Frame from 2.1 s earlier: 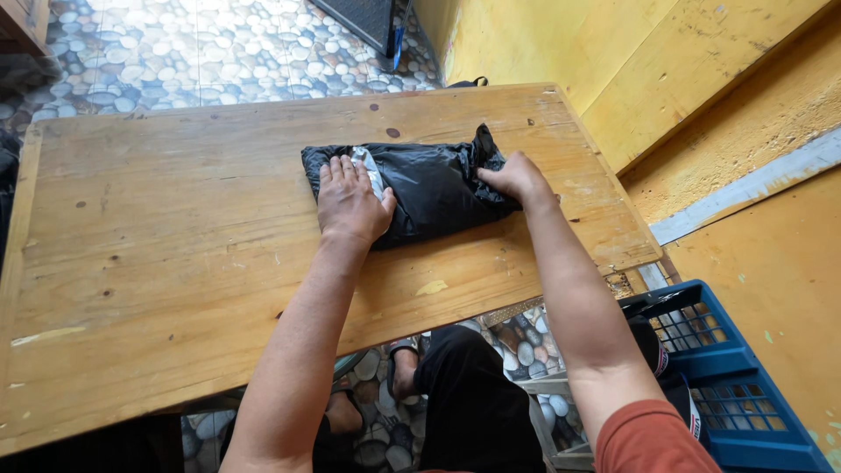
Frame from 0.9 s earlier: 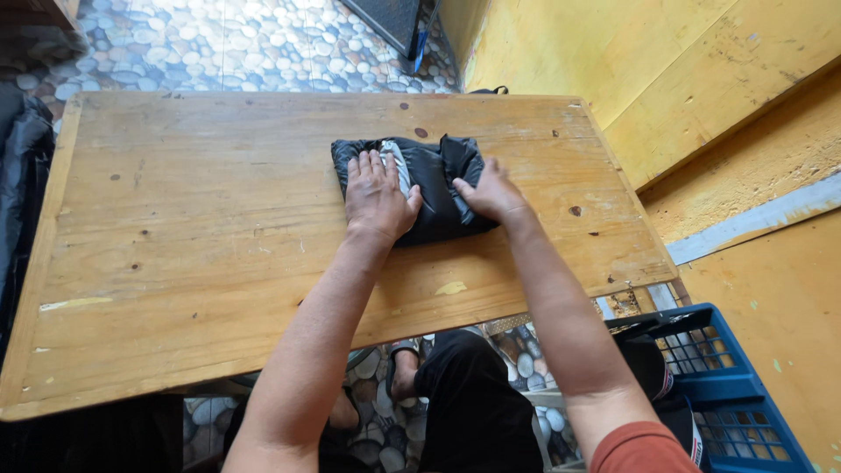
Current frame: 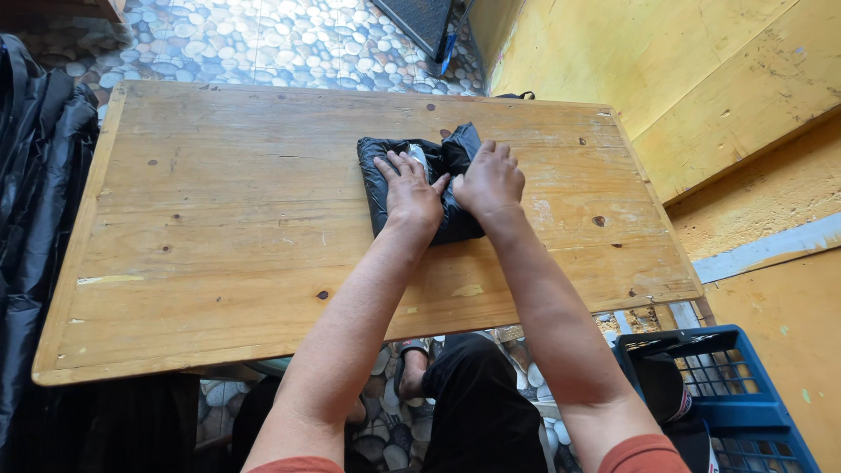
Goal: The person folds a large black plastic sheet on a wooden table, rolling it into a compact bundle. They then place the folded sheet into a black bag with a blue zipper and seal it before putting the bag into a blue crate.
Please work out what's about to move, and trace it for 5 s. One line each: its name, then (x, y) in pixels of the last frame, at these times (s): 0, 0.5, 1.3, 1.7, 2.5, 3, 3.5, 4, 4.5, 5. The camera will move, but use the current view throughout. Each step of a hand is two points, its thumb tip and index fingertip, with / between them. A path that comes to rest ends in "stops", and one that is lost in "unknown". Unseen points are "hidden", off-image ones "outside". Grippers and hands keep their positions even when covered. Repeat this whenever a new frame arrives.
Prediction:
folded black plastic sheet: (428, 188) (433, 188) (427, 185) (426, 185) (411, 180) (402, 180) (400, 176) (399, 185) (393, 190) (402, 212)
left hand: (438, 188)/(444, 176) (438, 189)/(444, 176) (431, 183)/(423, 152) (424, 191)/(425, 171) (417, 200)/(423, 162) (381, 146)/(355, 132) (387, 153)/(348, 125) (389, 130)/(352, 150) (386, 134)/(348, 145) (382, 162)/(353, 172)
right hand: (460, 178)/(488, 150) (478, 199)/(502, 170) (452, 209)/(476, 172) (453, 210)/(480, 172) (427, 212)/(427, 171) (417, 224)/(397, 185) (376, 242)/(383, 186) (405, 186)/(393, 199) (406, 171)/(397, 153) (386, 188)/(397, 164)

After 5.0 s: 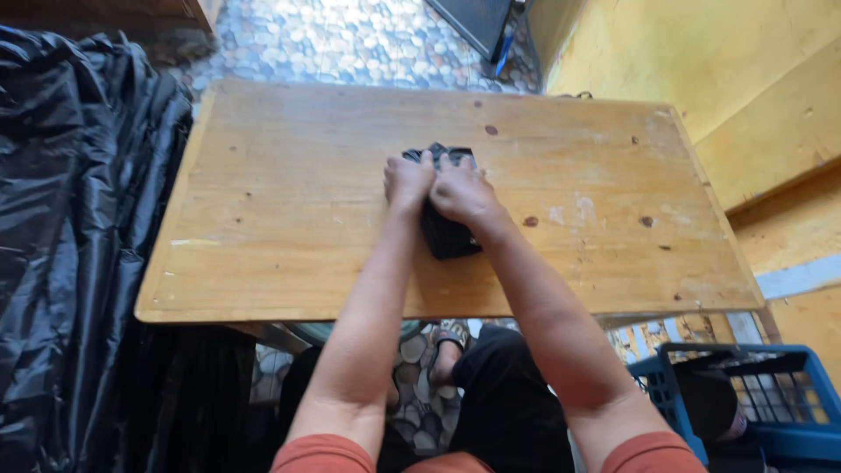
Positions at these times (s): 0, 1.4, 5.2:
folded black plastic sheet: (444, 204) (440, 184) (399, 197)
left hand: (428, 155)/(401, 164) (447, 195)/(432, 163) outside
right hand: (430, 180)/(442, 158) (447, 174)/(455, 162) (396, 184)/(426, 192)

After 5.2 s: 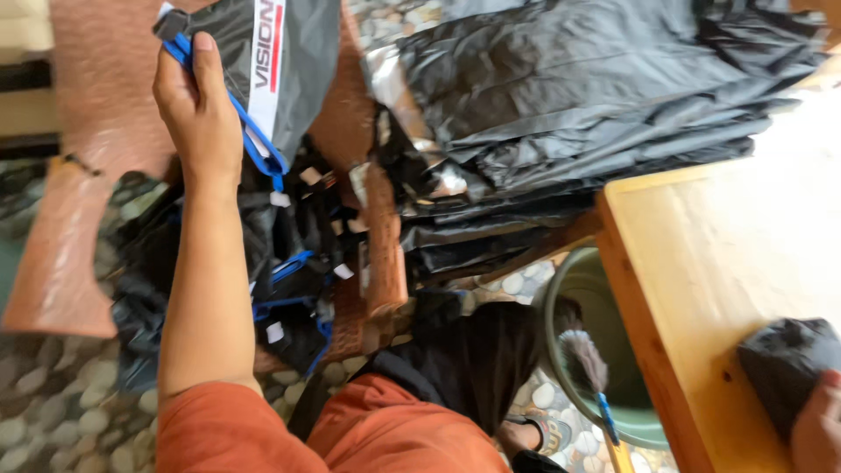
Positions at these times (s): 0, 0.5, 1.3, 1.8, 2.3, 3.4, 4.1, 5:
folded black plastic sheet: (796, 374) (834, 451) outside outside outside outside outside outside
black bag with blue zipper: (263, 72) (650, 134) outside (763, 308) (762, 312) (804, 353) (799, 379) (829, 377)
left hand: (198, 41)/(210, 68) (588, 92)/(582, 106) (779, 460)/(785, 431) (778, 412)/(798, 377) (815, 393)/(800, 361) outside outside outside
right hand: (832, 373)/(816, 406) outside outside outside outside outside outside outside

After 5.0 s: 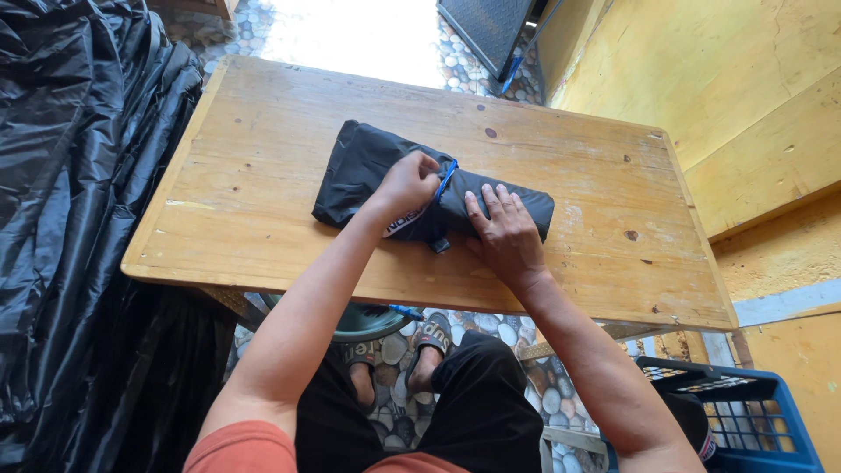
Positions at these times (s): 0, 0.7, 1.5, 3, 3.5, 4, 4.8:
folded black plastic sheet: (493, 210) (492, 208) (493, 210) (484, 203) (470, 201) stops
black bag with blue zipper: (381, 184) (380, 187) (383, 185) (381, 191) (380, 182) (379, 161) (383, 169)
left hand: (437, 177)/(436, 170) (436, 224)/(424, 218) (446, 236)/(446, 197) (457, 154)/(438, 165) (467, 152)/(446, 165) (426, 206)/(442, 179) (429, 216)/(442, 186)
right hand: (462, 235)/(466, 197) (464, 237)/(466, 196) (462, 236)/(464, 194) (447, 234)/(466, 196) (425, 225)/(452, 179) (432, 223)/(441, 186) (447, 240)/(453, 187)

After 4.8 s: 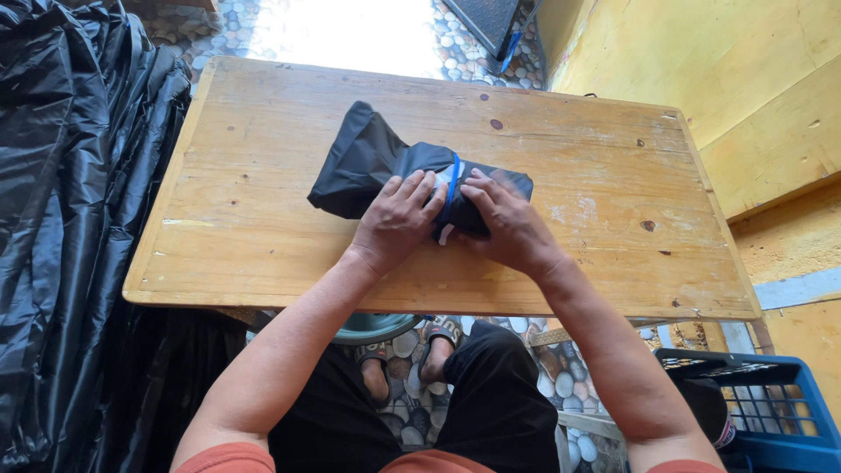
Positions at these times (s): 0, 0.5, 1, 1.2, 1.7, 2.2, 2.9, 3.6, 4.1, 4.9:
black bag with blue zipper: (384, 172) (389, 167) (384, 164) (382, 171) (386, 180) (385, 178) (390, 182) (399, 182) stops
left hand: (434, 217)/(447, 185) (448, 220)/(458, 181) (457, 175)/(434, 135) (455, 180)/(424, 150) (463, 193)/(437, 171) (455, 166)/(443, 157) (434, 205)/(451, 182) (439, 199)/(460, 180) (435, 202)/(462, 183) (430, 185)/(443, 155)
right hand: (455, 241)/(459, 186) (463, 227)/(473, 187) (465, 226)/(473, 191) (465, 230)/(472, 196) (447, 232)/(456, 193) (449, 232)/(461, 186) (464, 229)/(467, 194) (467, 186)/(471, 172) (480, 173)/(471, 170) (455, 181)/(464, 168)

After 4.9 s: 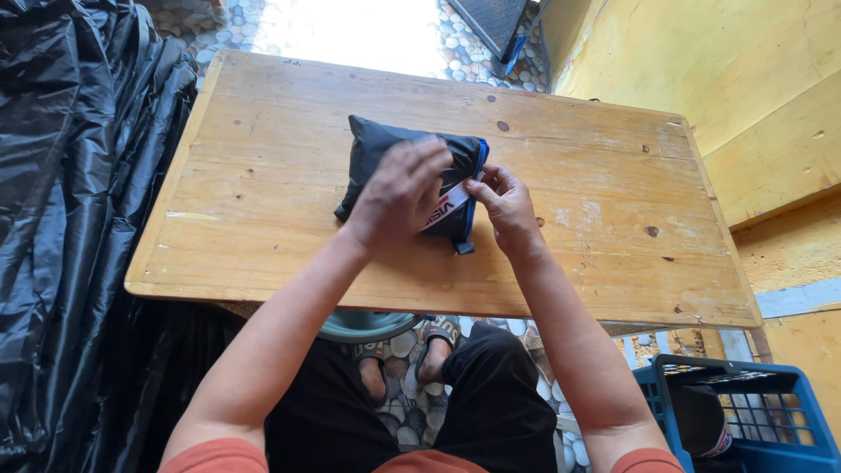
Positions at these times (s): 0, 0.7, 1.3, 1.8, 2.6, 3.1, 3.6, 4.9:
black bag with blue zipper: (413, 181) (410, 185) (412, 187) (417, 192) (411, 195) (410, 194) (409, 192) (425, 199)
left hand: (439, 185)/(454, 155) (472, 177)/(450, 150) (472, 168)/(448, 148) (480, 171)/(453, 150) (474, 161)/(451, 157) (470, 149)/(451, 144) (477, 160)/(457, 149) (486, 163)/(472, 155)
right hand: (463, 182)/(472, 169) (462, 187)/(459, 174) (463, 204)/(471, 186) (457, 200)/(463, 192) (455, 199)/(473, 185) (455, 191)/(461, 177) (446, 210)/(450, 197) (463, 203)/(469, 203)

